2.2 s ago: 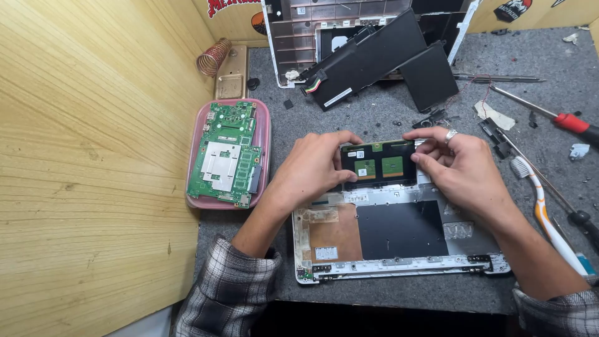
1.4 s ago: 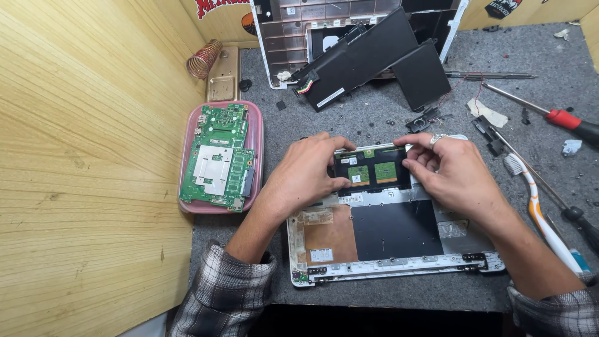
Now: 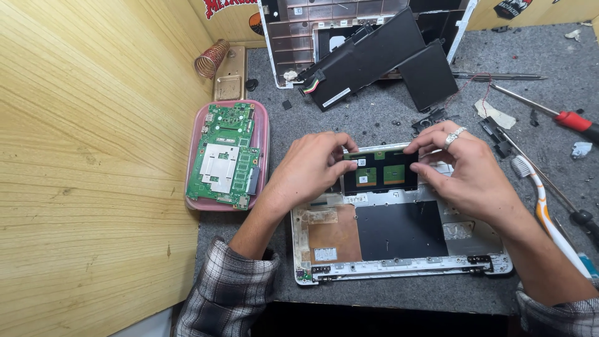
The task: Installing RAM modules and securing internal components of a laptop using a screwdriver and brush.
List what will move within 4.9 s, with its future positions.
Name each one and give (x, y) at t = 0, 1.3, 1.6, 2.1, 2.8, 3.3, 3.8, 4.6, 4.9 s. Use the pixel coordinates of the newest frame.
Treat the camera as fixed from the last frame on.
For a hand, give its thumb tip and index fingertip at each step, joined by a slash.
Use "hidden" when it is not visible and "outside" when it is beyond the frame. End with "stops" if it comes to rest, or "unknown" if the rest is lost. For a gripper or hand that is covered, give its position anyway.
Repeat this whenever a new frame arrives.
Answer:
left hand: (356, 165)/(355, 155) (348, 206)/(340, 161) (351, 215)/(340, 163) (341, 197)/(345, 161) (347, 204)/(342, 163) (348, 199)/(344, 164) (347, 196)/(345, 164) (353, 192)/(355, 171) (357, 187)/(373, 185)
right hand: (414, 166)/(407, 155) (395, 202)/(393, 169) (395, 201)/(394, 168) (390, 201)/(396, 173) (397, 198)/(401, 172) (394, 196)/(401, 170) (413, 193)/(415, 173) (410, 183)/(415, 179) (411, 178)/(414, 175)

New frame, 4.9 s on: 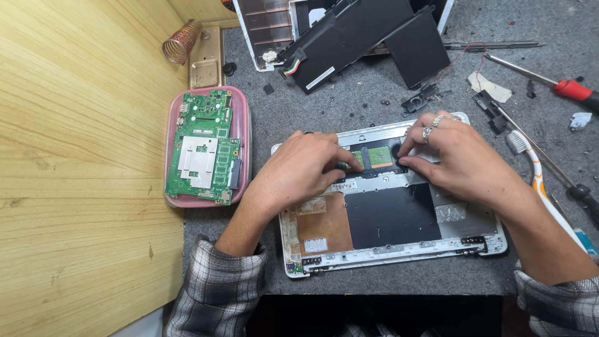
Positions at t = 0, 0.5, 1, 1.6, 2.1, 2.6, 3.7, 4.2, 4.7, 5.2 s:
long black-handled screwdriver: (558, 170) (558, 170) (558, 170) (558, 170) (558, 170) (558, 170) (558, 170) (558, 170) (558, 170) (582, 170)
left hand: (344, 173)/(362, 170) (373, 186)/(376, 179) (367, 169)/(365, 165) (364, 181)/(367, 173) (367, 176)/(370, 166) (366, 177)/(366, 176) (336, 173)/(354, 168) (332, 139)/(349, 132) (357, 170)/(359, 124) (353, 174)/(361, 127)
right hand: (401, 160)/(404, 157) (397, 166)/(402, 157) (467, 99)/(464, 98) (441, 115)/(436, 115) (449, 108)/(444, 110) (421, 131)/(420, 132) (411, 156)/(410, 152) outside outside (588, 194)/(585, 172)

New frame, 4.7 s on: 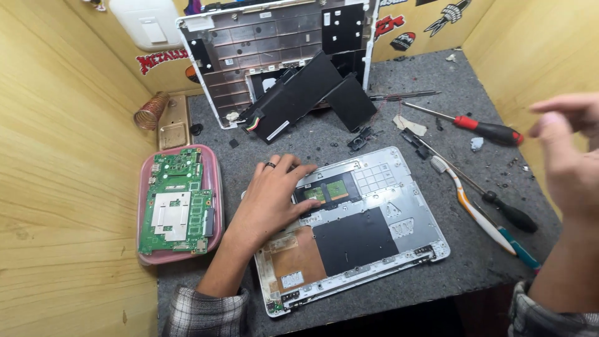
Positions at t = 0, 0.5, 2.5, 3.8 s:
long black-handled screwdriver: (478, 187) (483, 179) hidden (534, 230)
small black laptop speaker: (416, 143) (416, 143) (433, 132) (417, 142)
left hand: (319, 203)/(315, 165) (317, 207)/(317, 166) (436, 153)/(441, 133) (434, 207)/(432, 200)
right hand: (527, 128)/(520, 122) (497, 198)/(490, 181) unknown

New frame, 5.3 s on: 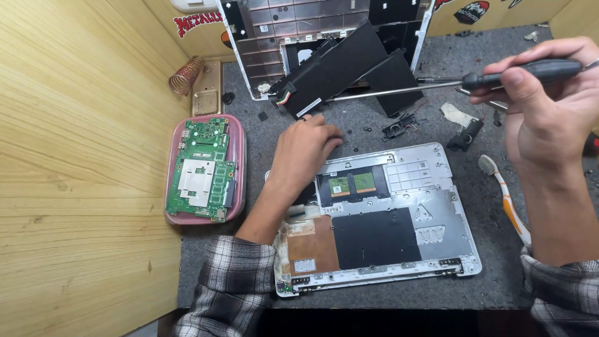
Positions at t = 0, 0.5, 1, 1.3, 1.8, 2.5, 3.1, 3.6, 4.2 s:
long black-handled screwdriver: (449, 84) (461, 92) (460, 94) (461, 94) (460, 95) (454, 110) (448, 121) (446, 124) (434, 133)
tiny screw: hidden (338, 118) (338, 119) (336, 120) (336, 121) (341, 130) (342, 133) stops
left hand: (340, 141)/(339, 135) (336, 125)/(341, 123) (333, 121)/(341, 125) (332, 121)/(339, 121) (331, 120)/(336, 122) (339, 128)/(340, 132) (339, 129)/(341, 137) stops
right hand: (507, 67)/(531, 57) (530, 62)/(537, 60) (533, 67)/(532, 66) (534, 65)/(532, 66) (531, 66)/(532, 67) (520, 87)/(524, 78) (501, 102)/(515, 99) (493, 104)/(514, 104) (475, 116)/(496, 115)

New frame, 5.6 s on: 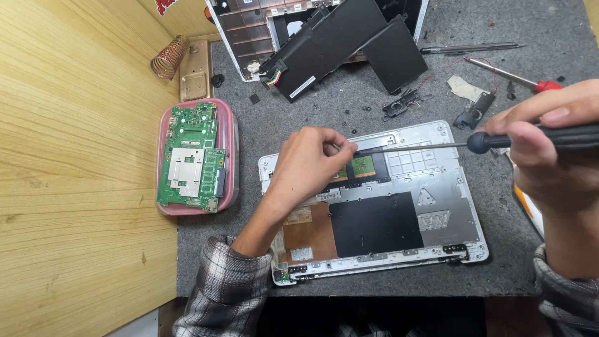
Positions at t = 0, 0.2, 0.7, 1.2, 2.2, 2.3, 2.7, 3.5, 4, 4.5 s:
long black-handled screwdriver: (461, 145) (462, 150) (443, 165) (443, 167) (441, 168) stops
tiny screw: (356, 153) (358, 169) (354, 186) (355, 185) hidden hidden hidden hidden hidden hidden
left hand: (352, 146)/(351, 160) (348, 175)/(352, 182) (333, 184)/(349, 190) (343, 185)/(347, 187) (349, 183)/(336, 188) (346, 182)/(335, 189) (343, 183)/(337, 191) (348, 182)/(349, 183) stops
right hand: (522, 120)/(556, 118) (529, 114)/(559, 116) (480, 133)/(515, 132) (481, 139)/(517, 136) (471, 141)/(517, 141) (472, 144)/(515, 143) (473, 151)/(517, 145) (478, 155)/(522, 145) (473, 163)/(516, 149) (474, 163)/(516, 149)

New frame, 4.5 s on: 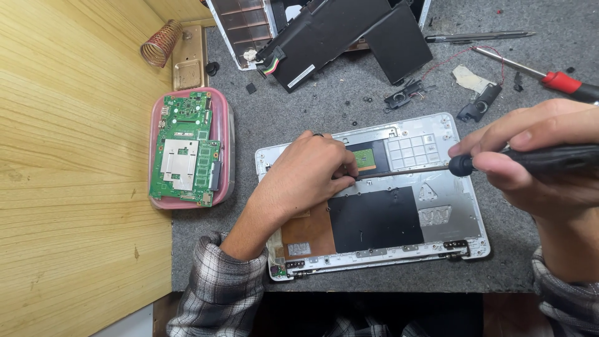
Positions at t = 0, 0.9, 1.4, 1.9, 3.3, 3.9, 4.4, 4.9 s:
long black-handled screwdriver: (445, 168) (382, 142) (389, 143) (397, 143) (378, 167) (381, 174) (377, 156) (498, 77)
left hand: (349, 180)/(349, 180) (376, 188)/(378, 174) (378, 187)/(378, 169) (374, 185)/(381, 172) (380, 183)/(395, 178) (385, 188)/(396, 184) (376, 181)/(385, 167) (325, 119)/(333, 96)
right hand: (482, 159)/(528, 144) (367, 141)/(389, 110) unknown

